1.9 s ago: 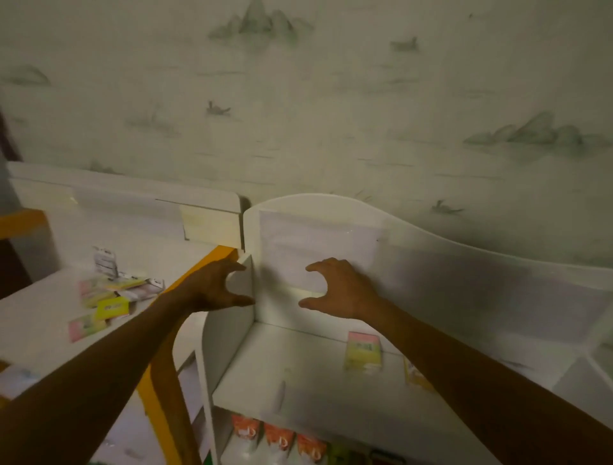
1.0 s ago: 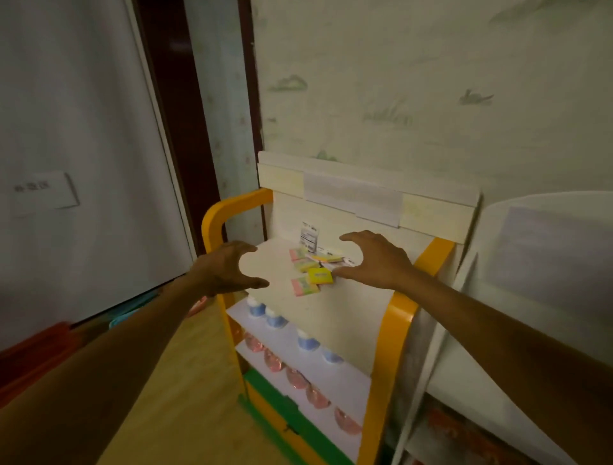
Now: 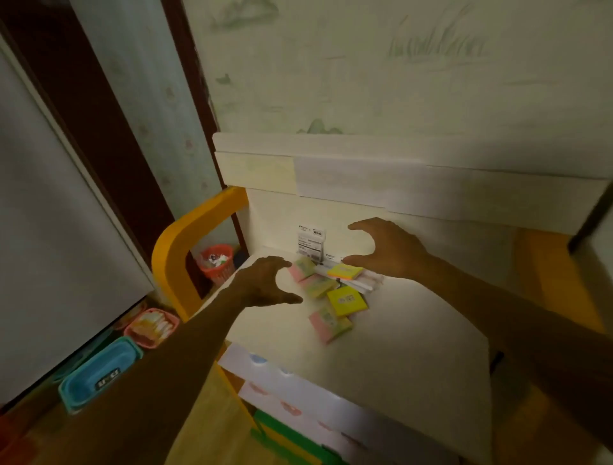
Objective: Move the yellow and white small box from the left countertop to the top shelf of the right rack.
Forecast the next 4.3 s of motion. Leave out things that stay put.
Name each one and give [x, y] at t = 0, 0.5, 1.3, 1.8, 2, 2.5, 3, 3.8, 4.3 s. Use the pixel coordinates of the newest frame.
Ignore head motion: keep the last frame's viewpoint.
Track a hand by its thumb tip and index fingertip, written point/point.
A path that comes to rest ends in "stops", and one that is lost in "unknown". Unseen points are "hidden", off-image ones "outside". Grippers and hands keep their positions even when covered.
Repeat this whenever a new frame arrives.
yellow small box: [346, 271] [346, 271] [340, 258] [299, 249] [293, 253] [292, 253] [310, 246] [387, 245] outside
white box with pink stripe: [364, 282] [364, 282] [364, 282] [358, 269] [357, 270] [360, 268] [374, 259] [487, 276] outside
left hand: [302, 298]/[289, 261] [341, 267]/[328, 255] [343, 267]/[336, 245] [295, 261]/[298, 240] [291, 265]/[294, 241] [290, 264]/[293, 240] [307, 256]/[313, 238] [388, 270]/[390, 233] outside
right hand: [342, 259]/[348, 226] [380, 256]/[393, 229] [381, 267]/[399, 250] [343, 264]/[355, 262] [338, 267]/[352, 262] [341, 263]/[358, 261] [347, 260]/[375, 243] [458, 291]/[497, 262] outside

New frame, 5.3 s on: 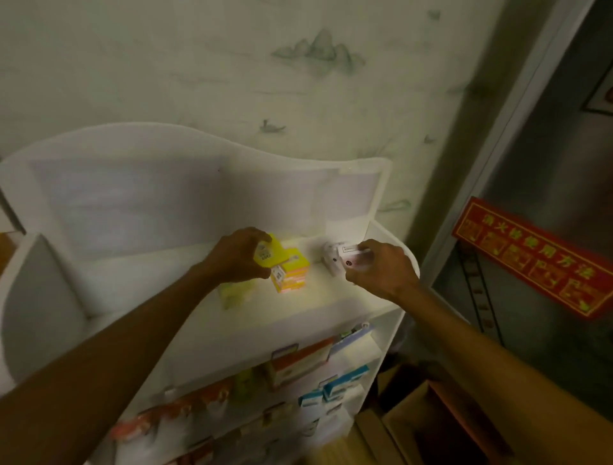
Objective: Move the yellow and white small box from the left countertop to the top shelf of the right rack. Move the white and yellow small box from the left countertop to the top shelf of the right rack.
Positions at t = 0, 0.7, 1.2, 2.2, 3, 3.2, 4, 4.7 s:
yellow small box: [269, 252] [303, 254] [306, 252] [306, 251] [306, 251] [306, 251] hidden hidden
white box with pink stripe: [355, 257] [361, 230] [361, 235] [345, 248] [362, 246] [362, 246] hidden hidden
left hand: [273, 274]/[269, 239] [298, 270]/[295, 244] [302, 267]/[298, 250] [302, 250]/[287, 229] [288, 244]/[264, 219] [266, 249]/[238, 220] outside unknown
right hand: [343, 274]/[356, 249] [355, 241]/[353, 225] [353, 247]/[352, 234] [334, 259]/[341, 246] [322, 226]/[310, 201] [300, 233]/[284, 205] outside outside

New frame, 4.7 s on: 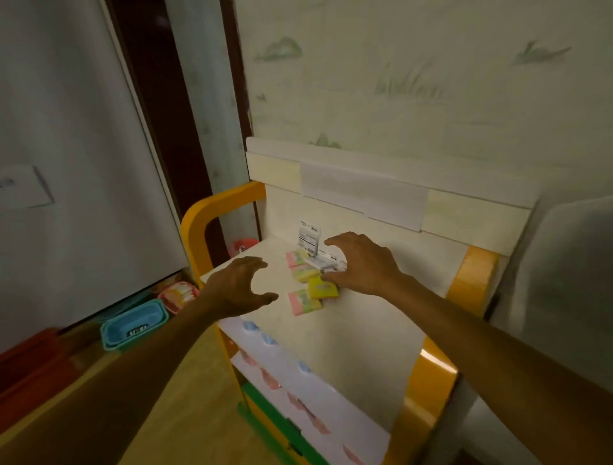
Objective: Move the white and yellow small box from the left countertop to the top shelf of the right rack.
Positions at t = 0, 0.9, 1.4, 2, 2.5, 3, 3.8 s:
white box with blue stripe: [323, 260] [323, 260] [323, 260] [323, 260] [321, 243] [302, 235] [302, 240]
yellow small box: [323, 287] [323, 287] [323, 287] [323, 287] [323, 287] [318, 282] [322, 266]
left hand: [279, 293]/[268, 259] [301, 254]/[305, 239] [318, 262]/[317, 247] [330, 260]/[321, 257] [315, 245]/[316, 243] [290, 241]/[295, 232] [288, 251]/[297, 233]
right hand: [320, 274]/[326, 238] [319, 245]/[335, 227] [322, 262]/[340, 246] [332, 275]/[354, 261] [315, 273]/[338, 261] [301, 283]/[328, 270] [305, 270]/[324, 259]

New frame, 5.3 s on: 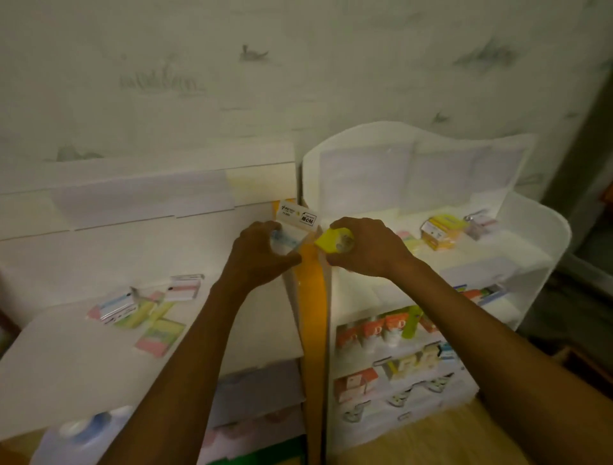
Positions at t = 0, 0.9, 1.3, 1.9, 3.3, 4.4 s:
white box with blue stripe: [291, 229] [460, 202] [474, 199] [477, 193] [483, 189] [519, 198]
yellow small box: [335, 241] [493, 216] [507, 212] [484, 204] [456, 214] [456, 214]
left hand: [301, 255]/[281, 224] [461, 225]/[433, 207] [468, 222]/[447, 203] [466, 217]/[441, 204] [469, 213]/[444, 203] [511, 209]/[481, 206]
right hand: [324, 258]/[331, 226] [486, 223]/[487, 206] [502, 216]/[502, 205] [484, 210]/[476, 202] [465, 202]/[462, 199] [521, 194]/[511, 185]

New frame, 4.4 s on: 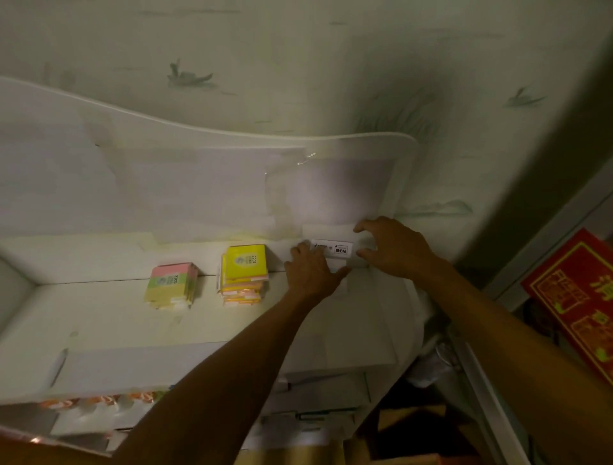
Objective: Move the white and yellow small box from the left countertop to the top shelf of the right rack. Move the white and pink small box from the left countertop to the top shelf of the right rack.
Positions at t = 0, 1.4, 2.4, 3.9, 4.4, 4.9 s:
left hand: [349, 266]/[316, 247] outside outside outside outside outside
right hand: [356, 250]/[356, 226] outside outside outside outside outside

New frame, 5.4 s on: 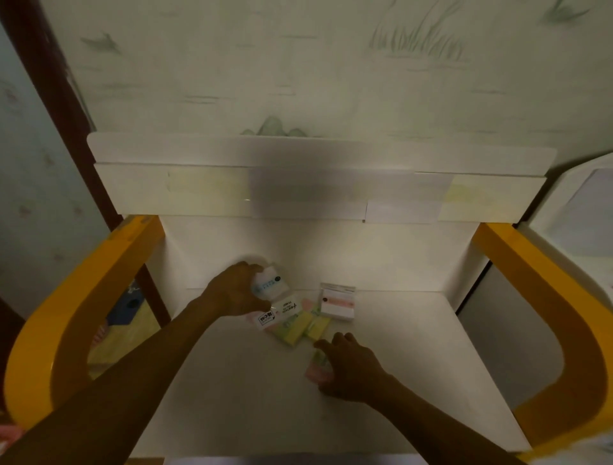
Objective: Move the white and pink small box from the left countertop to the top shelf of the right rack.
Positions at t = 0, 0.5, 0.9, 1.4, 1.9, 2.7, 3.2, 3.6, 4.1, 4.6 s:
white box with blue stripe and hang tag: [273, 295] [290, 279] [331, 257] [426, 243] outside outside outside outside outside outside
pink, green and yellow small box: [321, 366] [347, 300] [394, 272] [509, 270] outside outside outside outside outside outside
left hand: [274, 306]/[262, 264] [291, 291]/[281, 245] [334, 271]/[328, 227] [433, 263]/[424, 212] outside outside outside outside outside outside
right hand: [313, 382]/[313, 335] [345, 317]/[342, 278] [390, 287]/[390, 251] [508, 282]/[511, 247] outside outside outside outside outside outside

